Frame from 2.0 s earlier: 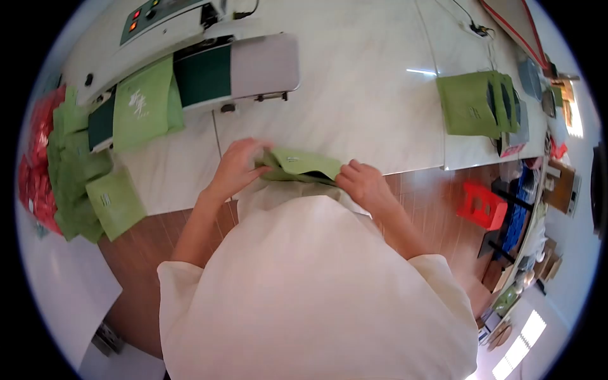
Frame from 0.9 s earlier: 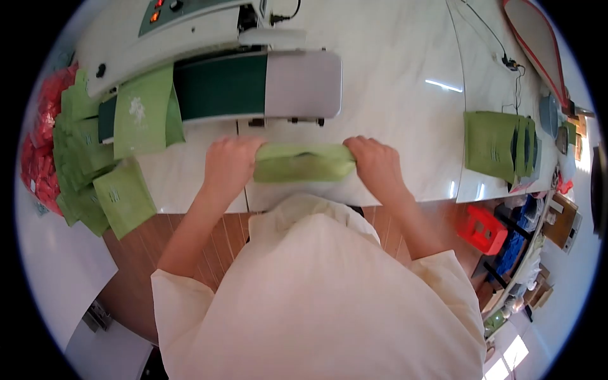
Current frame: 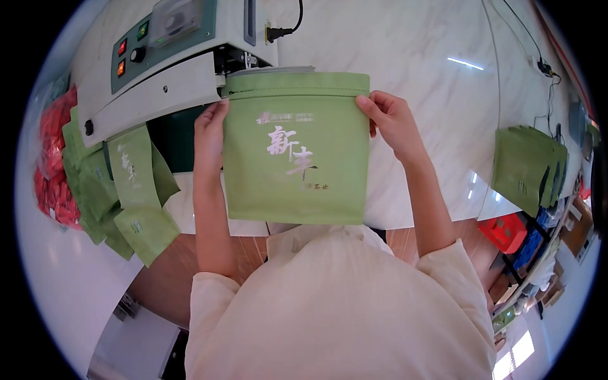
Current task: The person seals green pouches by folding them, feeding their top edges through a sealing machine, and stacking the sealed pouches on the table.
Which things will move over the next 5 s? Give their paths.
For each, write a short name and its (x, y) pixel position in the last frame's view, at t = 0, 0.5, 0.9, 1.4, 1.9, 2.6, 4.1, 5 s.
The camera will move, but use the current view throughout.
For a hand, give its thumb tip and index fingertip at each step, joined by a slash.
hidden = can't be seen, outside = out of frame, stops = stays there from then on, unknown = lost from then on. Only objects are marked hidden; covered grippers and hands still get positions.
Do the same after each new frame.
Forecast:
green pouch: (296, 149) (265, 149) (251, 146) (239, 149) (225, 151) (210, 155) (168, 177) (168, 177)
green pouch: (519, 171) (519, 171) (519, 171) (519, 171) (519, 171) (519, 171) (506, 183) (358, 209)
left hand: (224, 99)/(234, 101) (195, 107)/(201, 105) (185, 110)/(192, 109) (189, 221)/(187, 214) (237, 230)/(232, 222) (245, 234)/(240, 225) (311, 230)/(312, 224) (360, 225)/(359, 214)
right hand: (359, 96)/(361, 112) (324, 94)/(322, 105) (307, 93)/(315, 108) (285, 94)/(293, 110) (267, 96)/(274, 109) (243, 101)/(252, 109) (517, 209)/(515, 211) (396, 208)/(393, 204)

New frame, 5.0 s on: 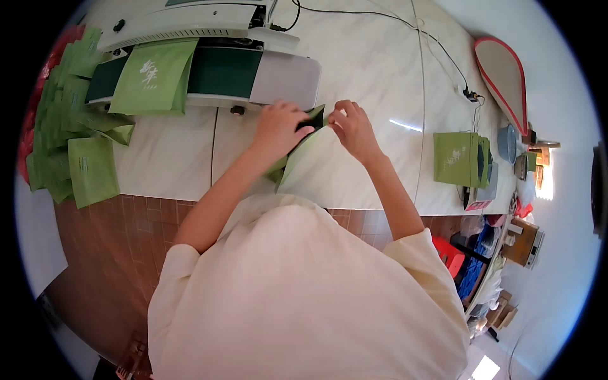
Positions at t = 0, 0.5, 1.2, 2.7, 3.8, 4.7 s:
green pouch: (299, 147) (300, 182) (299, 185) (294, 81) (266, 78) (250, 71)
left hand: (306, 127)/(305, 117) (256, 188)/(256, 170) (265, 178)/(264, 173) (256, 46)/(254, 53) (223, 43)/(222, 48) (147, 105)/(146, 100)
right hand: (334, 127)/(332, 116) (333, 200)/(339, 195) (340, 211)/(342, 210) (332, 63)/(328, 72) (310, 58)/(308, 69) (287, 52)/(284, 62)

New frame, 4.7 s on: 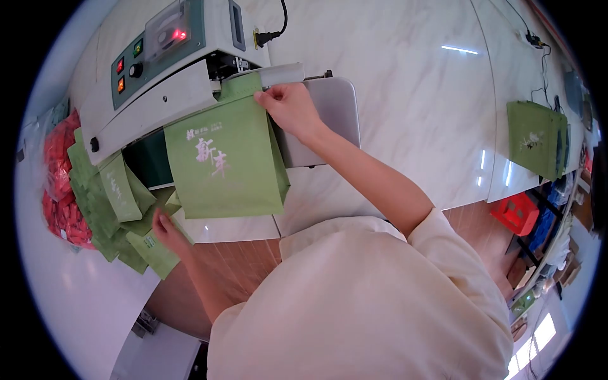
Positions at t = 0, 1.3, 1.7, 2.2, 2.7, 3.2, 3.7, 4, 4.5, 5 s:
green pouch: (122, 189) (122, 189) (125, 189) (165, 233) (178, 241) (190, 240) stops
green pouch: (225, 154) (181, 181) (160, 195) stops
green pouch: (532, 140) (532, 140) (532, 140) (532, 140) (532, 140) (532, 140) (532, 140) (529, 133) (536, 161) (428, 202)
green pouch: (562, 142) (562, 142) (562, 142) (562, 142) (562, 142) (562, 142) (562, 142) (558, 136) (567, 165) (452, 164)
green pouch: (157, 211) (157, 211) (144, 212) (152, 246) (155, 248) (157, 240) stops
left hand: (159, 216)/(156, 208) (143, 264)/(139, 265) (144, 217)/(147, 219) (152, 263)/(151, 263) (154, 263)/(152, 261) (151, 290)/(146, 282) (363, 243)/(367, 236) (432, 230)/(439, 224) (446, 221)/(453, 214) (408, 223)/(425, 209)
right hand: (257, 96)/(265, 104) (169, 165)/(184, 161) (135, 187)/(146, 191) (186, 253)/(194, 250) (199, 269)/(195, 264) (264, 222)/(262, 214) (546, 178)/(550, 178) (558, 149)/(563, 151) (559, 182)/(561, 187) (467, 210)/(472, 205)

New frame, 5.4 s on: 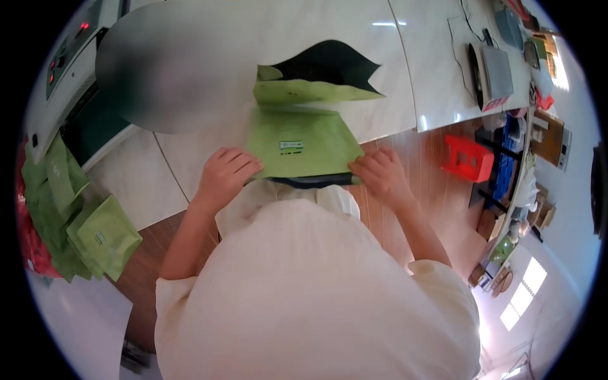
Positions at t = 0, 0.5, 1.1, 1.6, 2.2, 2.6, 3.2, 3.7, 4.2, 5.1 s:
green pouch: (65, 175) (65, 175) (65, 175) (65, 175) (65, 175) (65, 175) (65, 175) (65, 175) (65, 175) (79, 202)
green pouch: (302, 145) (281, 164) (238, 166) (158, 101) (165, 87) (165, 90) (159, 82) (146, 91) (138, 98) (115, 102)
left hand: (249, 172)/(253, 169) (238, 194)/(244, 189) (201, 195)/(203, 186) (110, 98)/(108, 101) (129, 86)/(129, 86) (127, 82)/(131, 88) (115, 77)/(125, 81) (101, 89)/(110, 93) (94, 101)/(102, 102) (66, 216)/(73, 221)
right hand: (359, 177)/(355, 163) (325, 205)/(318, 192) (298, 181)/(292, 180) (192, 47)/(198, 49) (202, 32)/(207, 40) (194, 53)/(200, 53) (201, 25)/(200, 35) (177, 31)/(178, 42) (164, 37)/(168, 46) (141, 50)/(146, 60)

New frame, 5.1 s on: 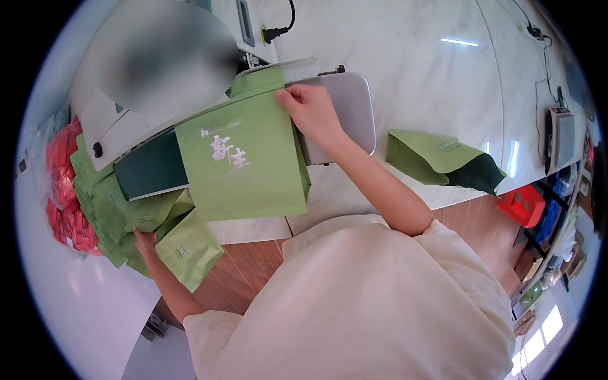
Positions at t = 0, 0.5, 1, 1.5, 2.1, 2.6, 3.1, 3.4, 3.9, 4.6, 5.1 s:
green pouch: (152, 212) (146, 227) (184, 250) (211, 246) (214, 250) stops
green pouch: (242, 152) (232, 158) (219, 161) (207, 170) (138, 205) stops
green pouch: (444, 161) (444, 161) (444, 161) (444, 161) (450, 164) (432, 160) (420, 190) (417, 190) (402, 214) (330, 129) (314, 135)
left hand: (135, 226)/(141, 228) (131, 248)/(135, 242) (168, 279)/(172, 276) (197, 271)/(196, 270) (396, 212)/(397, 195) (475, 197)/(474, 196) (407, 237)/(419, 221) (401, 232)/(411, 229) (373, 255)/(376, 249) (266, 107)/(263, 110) (238, 105)/(244, 109)
right hand: (279, 93)/(283, 105) (265, 93)/(269, 105) (250, 101)/(253, 113) (231, 104)/(238, 113) (499, 202)/(512, 193) (497, 206)/(499, 201) (463, 235)/(464, 234) (451, 237)/(453, 238) (450, 238)/(449, 239) (383, 88)/(381, 90) (373, 81)/(373, 96)

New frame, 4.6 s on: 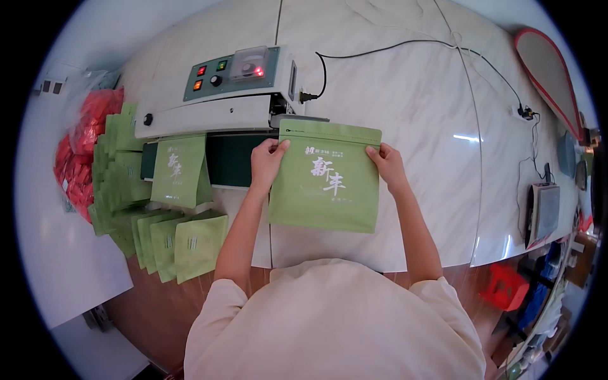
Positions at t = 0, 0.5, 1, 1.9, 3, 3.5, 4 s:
green pouch: (326, 177) (312, 180) (285, 178) (266, 172) (241, 174) (229, 175) (236, 175)
left hand: (287, 142)/(284, 146) (268, 137)/(270, 143) (244, 137)/(246, 145) (230, 229)/(223, 224) (242, 293)/(242, 294) (240, 299)/(240, 300) (287, 314)/(288, 315)
right hand: (367, 148)/(367, 151) (361, 143)/(360, 154) (335, 139)/(334, 146) (311, 136)/(312, 143) (279, 135)/(282, 141) (267, 135)/(271, 140) (309, 198)/(307, 210)

